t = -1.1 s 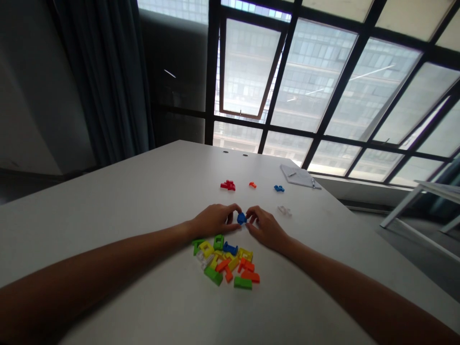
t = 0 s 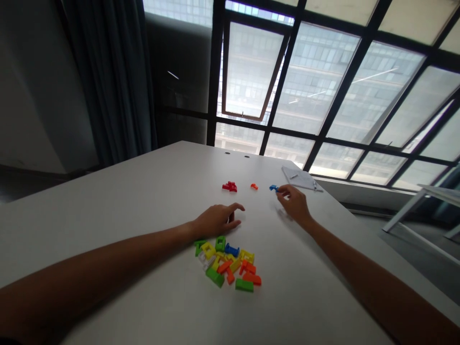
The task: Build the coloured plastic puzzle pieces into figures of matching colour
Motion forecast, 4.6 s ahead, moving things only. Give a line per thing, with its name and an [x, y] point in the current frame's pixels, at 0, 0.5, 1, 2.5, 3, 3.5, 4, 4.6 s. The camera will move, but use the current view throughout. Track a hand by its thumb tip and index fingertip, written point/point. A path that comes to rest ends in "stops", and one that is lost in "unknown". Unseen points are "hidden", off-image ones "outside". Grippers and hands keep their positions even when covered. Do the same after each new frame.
small blue puzzle piece: [274, 188] [290, 192] [283, 191] [287, 192] stops
blue notched puzzle piece: [231, 250] [231, 250] [231, 250] [243, 224] [243, 222] [243, 221] [280, 191] [293, 196]
right hand: [278, 194]/[279, 192] [293, 196]/[293, 194] [285, 187]/[280, 187] [246, 223]/[246, 219] [247, 229]/[245, 218] [247, 229]/[246, 219] [280, 192]/[284, 190] [295, 198]/[293, 195]

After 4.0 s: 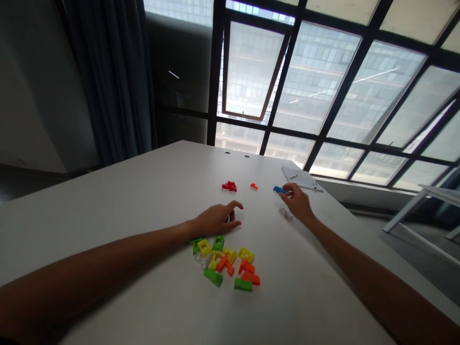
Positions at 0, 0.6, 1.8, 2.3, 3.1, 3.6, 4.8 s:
blue notched puzzle piece: [280, 191] [292, 195] stops
yellow puzzle piece with hole: [247, 255] [247, 255] [249, 229] [242, 220] [241, 215] stops
right hand: [280, 192]/[283, 189] [295, 198]/[293, 194] [252, 233]/[248, 226] [246, 213]/[246, 217] [242, 221]/[245, 213] stops

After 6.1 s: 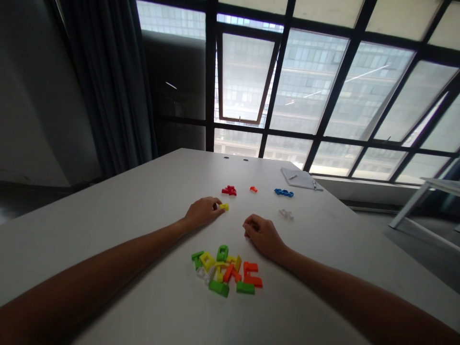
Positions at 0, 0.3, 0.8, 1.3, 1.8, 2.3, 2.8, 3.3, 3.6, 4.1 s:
yellow puzzle piece with hole: [224, 207] [227, 206] [228, 206] [237, 208] [255, 207] stops
yellow notched puzzle piece: [234, 262] [234, 262] [234, 262] [234, 262] [234, 262] [234, 256] [235, 235] [243, 224] [241, 223] [239, 223]
left hand: [225, 209]/[221, 206] [222, 209]/[223, 196] [223, 211]/[226, 200] [229, 219]/[237, 205] [228, 216]/[233, 206] [227, 216]/[231, 211] [227, 218]/[233, 215] [237, 234]/[242, 215] [238, 229]/[240, 220] [238, 231]/[239, 220]
right hand: [245, 225]/[245, 229] [242, 233]/[240, 236] [238, 245]/[227, 244] [246, 221]/[237, 213] [255, 217]/[253, 207] [237, 257]/[233, 256] [241, 241]/[229, 231] [245, 227]/[245, 215] [245, 229]/[244, 219] [245, 228]/[243, 225]

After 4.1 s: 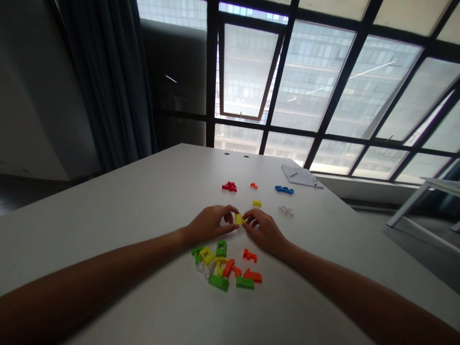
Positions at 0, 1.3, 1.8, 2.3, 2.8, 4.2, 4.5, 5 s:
yellow notched puzzle piece: [239, 219] [262, 205] stops
orange notched puzzle piece: [250, 255] [250, 255] [248, 256] [244, 222] [243, 221] [262, 183] [258, 184] [251, 185]
right hand: [245, 224]/[244, 221] [267, 207]/[264, 204] [249, 260]/[240, 249] [245, 225]/[243, 215] [245, 225]/[246, 212] [266, 184]/[265, 183] unknown

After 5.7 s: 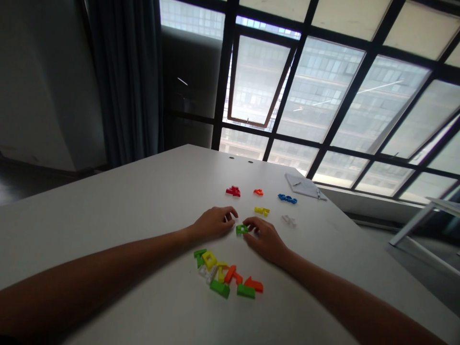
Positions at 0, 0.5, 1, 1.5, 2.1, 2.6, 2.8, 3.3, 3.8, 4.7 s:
green puzzle piece with hole: [242, 230] [243, 227] [243, 226] [243, 226] [228, 205] stops
green bar puzzle piece: [246, 291] [246, 291] [246, 291] [246, 291] [246, 291] [243, 291] [243, 291] [235, 299] [242, 235] [241, 233]
left hand: [233, 222]/[236, 219] [241, 232]/[240, 225] [241, 231]/[239, 225] [241, 229]/[240, 223] [227, 208]/[225, 197] [228, 225]/[232, 225] [229, 229]/[235, 225] [231, 226]/[235, 225] [237, 239]/[239, 227] [239, 236]/[237, 231]
right hand: [247, 236]/[243, 226] [247, 232]/[247, 221] [247, 231]/[247, 219] [247, 231]/[248, 218] [252, 227]/[248, 221] [246, 306]/[255, 294] [247, 304]/[251, 293] [244, 303]/[241, 295] [246, 239]/[246, 236] [247, 240]/[247, 230]

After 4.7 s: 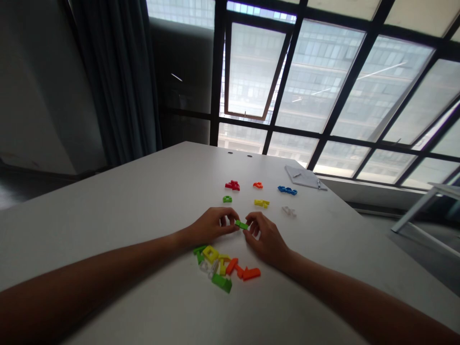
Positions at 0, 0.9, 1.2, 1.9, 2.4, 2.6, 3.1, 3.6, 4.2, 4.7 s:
green bar puzzle piece: [241, 225] [223, 203] [224, 203] [225, 202] [225, 202] [225, 202] [225, 202] [225, 202] hidden hidden
green T-shaped puzzle piece: [199, 253] [199, 253] [199, 253] [205, 248] [242, 222] [241, 223] [239, 223] [239, 221] [225, 202] [225, 204]
left hand: [239, 228]/[238, 224] [221, 206]/[217, 199] [221, 207]/[220, 207] [221, 209]/[224, 209] [236, 231]/[234, 221] [241, 233]/[237, 220] [239, 234]/[239, 219] [239, 234]/[238, 217] [229, 206]/[228, 194] [222, 205]/[225, 195]
right hand: [248, 231]/[247, 222] [247, 233]/[243, 227] [238, 250]/[226, 247] [210, 241]/[198, 250] [248, 227]/[239, 215] [244, 228]/[241, 213] [243, 228]/[244, 213] [246, 226]/[248, 211] [247, 225]/[247, 211] [241, 234]/[231, 233]

